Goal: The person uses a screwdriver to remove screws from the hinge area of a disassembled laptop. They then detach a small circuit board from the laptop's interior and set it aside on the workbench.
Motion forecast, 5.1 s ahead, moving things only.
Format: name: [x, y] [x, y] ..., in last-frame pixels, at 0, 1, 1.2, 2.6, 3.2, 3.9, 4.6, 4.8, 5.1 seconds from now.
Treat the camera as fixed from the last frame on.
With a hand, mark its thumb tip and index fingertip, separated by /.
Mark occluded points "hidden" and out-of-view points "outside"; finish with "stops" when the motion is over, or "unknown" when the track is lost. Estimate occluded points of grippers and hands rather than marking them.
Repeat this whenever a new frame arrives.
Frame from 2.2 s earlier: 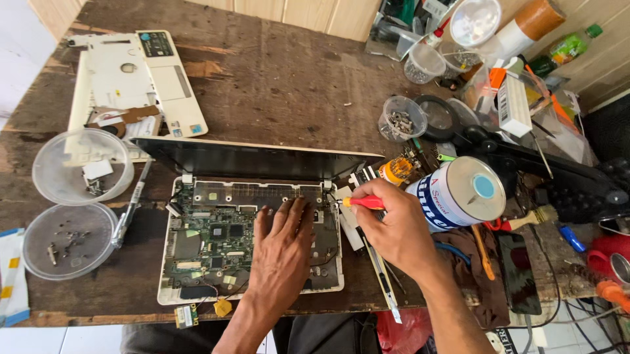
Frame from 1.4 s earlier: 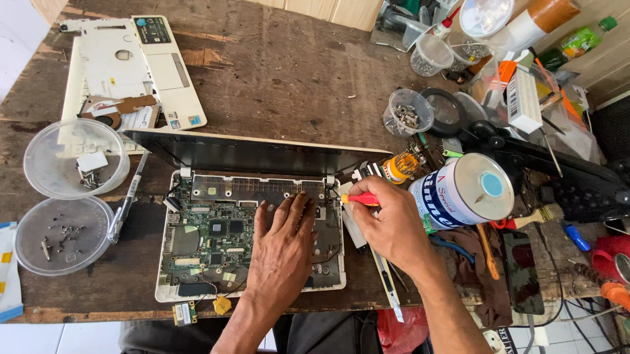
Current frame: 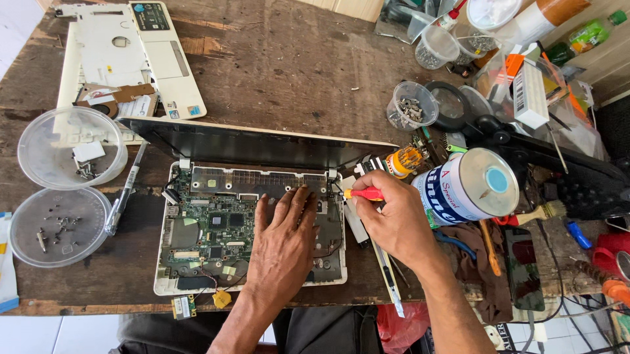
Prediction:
red and yellow screwdriver: [362, 194] [361, 193] [361, 190] [361, 208] [359, 202] [354, 204] [352, 204] [352, 204] [367, 185]
left hand: [313, 228]/[314, 197] [312, 229]/[314, 197] [313, 228]/[314, 198] [318, 208]/[315, 212] [320, 212]/[315, 219] [322, 218]/[317, 215] [321, 216]/[321, 219] [324, 215]/[323, 211] [323, 217]/[316, 204]
right hand: [359, 198]/[355, 191] [357, 198]/[353, 191] [353, 193]/[350, 188] [350, 212]/[354, 203] [343, 213]/[340, 200] [338, 214]/[342, 202] [335, 215]/[338, 200] [335, 215]/[338, 199] [351, 197]/[352, 181]

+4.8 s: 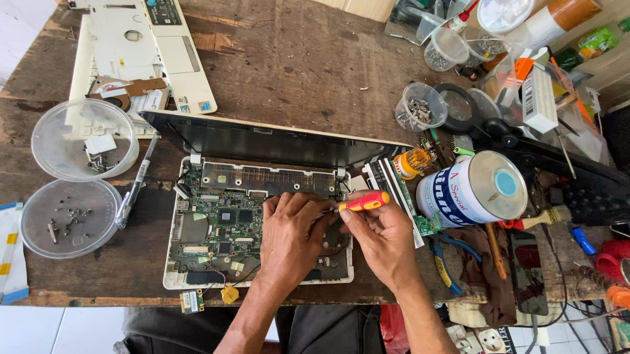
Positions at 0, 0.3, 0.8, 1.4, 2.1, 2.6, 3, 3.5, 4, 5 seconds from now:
red and yellow screwdriver: [361, 203] [377, 185] [369, 180] [367, 182] [360, 180] [368, 180] [374, 187] [373, 192] [370, 193] [361, 194]
right hand: [344, 213]/[347, 198] [361, 196]/[362, 180] [355, 188]/[359, 179] [354, 191]/[358, 180] [346, 189]/[354, 178] [353, 189]/[358, 181] [359, 198]/[363, 188] [355, 200]/[358, 189] [352, 202]/[356, 192] [347, 205]/[350, 194]

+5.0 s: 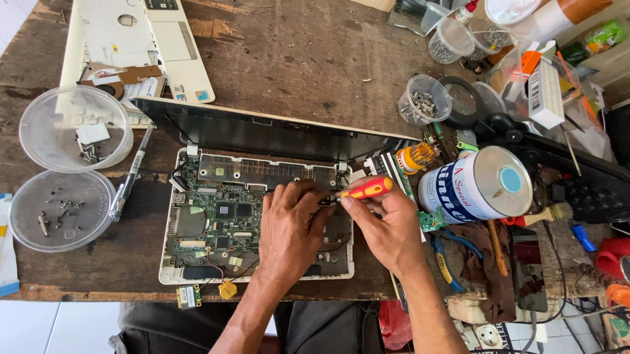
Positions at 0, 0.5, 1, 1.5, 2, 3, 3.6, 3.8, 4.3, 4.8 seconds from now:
red and yellow screwdriver: [364, 189] [370, 178] [370, 176] [370, 176] [370, 175] [371, 175] [370, 188] [368, 189] [368, 190] [363, 192]
right hand: [350, 200]/[353, 189] [357, 185]/[363, 178] [355, 182]/[361, 176] [355, 185]/[361, 178] [355, 185]/[361, 178] [354, 184]/[360, 177] [349, 199]/[352, 189] [348, 201]/[352, 190] stops

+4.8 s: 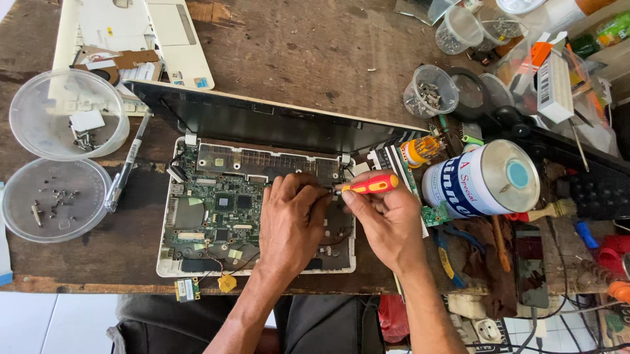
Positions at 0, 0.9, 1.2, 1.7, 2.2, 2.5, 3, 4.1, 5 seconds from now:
red and yellow screwdriver: [367, 185] [364, 184] [364, 184] [383, 168] [378, 168] [376, 167] [374, 168] [373, 166] [361, 175]
left hand: [327, 196]/[325, 202] [330, 197]/[329, 197] [331, 200]/[330, 194] [328, 200]/[327, 188] [326, 199]/[328, 187] [327, 199]/[329, 188] [325, 199]/[329, 187] [352, 194]/[343, 183] [352, 225]/[345, 190]
right hand: [348, 193]/[351, 182] [348, 191]/[354, 182] [346, 190]/[352, 181] [367, 176]/[374, 167] [361, 177]/[368, 170] [359, 178]/[366, 171] [357, 177]/[365, 170] [351, 170]/[365, 174] [352, 168]/[372, 169]

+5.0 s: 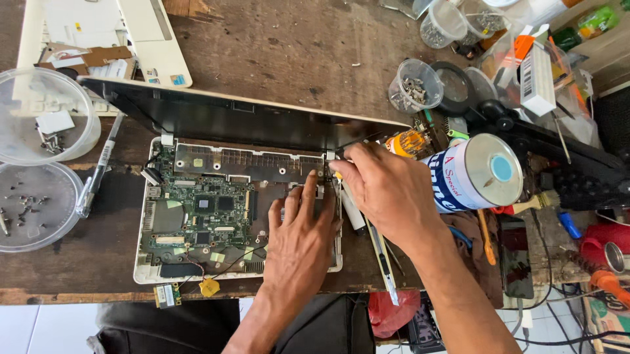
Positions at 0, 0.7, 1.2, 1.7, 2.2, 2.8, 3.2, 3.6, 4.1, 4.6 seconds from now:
right hand: [334, 166]/[354, 167] [343, 182]/[351, 166] [338, 183]/[350, 171] [345, 173]/[348, 168] [346, 172]/[350, 163] [332, 170]/[368, 171] [343, 167]/[351, 156] [343, 172]/[357, 170] [347, 180]/[345, 172] [338, 171]/[367, 170]

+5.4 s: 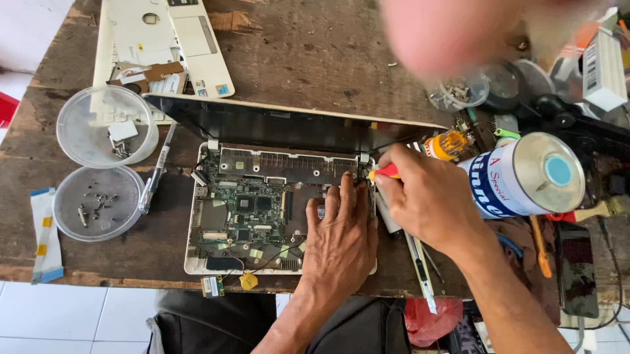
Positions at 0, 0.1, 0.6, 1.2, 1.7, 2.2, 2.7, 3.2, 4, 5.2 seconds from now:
right hand: [378, 179]/[387, 172] [369, 174]/[387, 171] [376, 174]/[383, 163] [378, 174]/[382, 155] [372, 168]/[392, 152] [368, 171]/[385, 169] [371, 176]/[389, 165] [366, 181]/[391, 169] [373, 176]/[394, 175] [379, 173]/[402, 179]

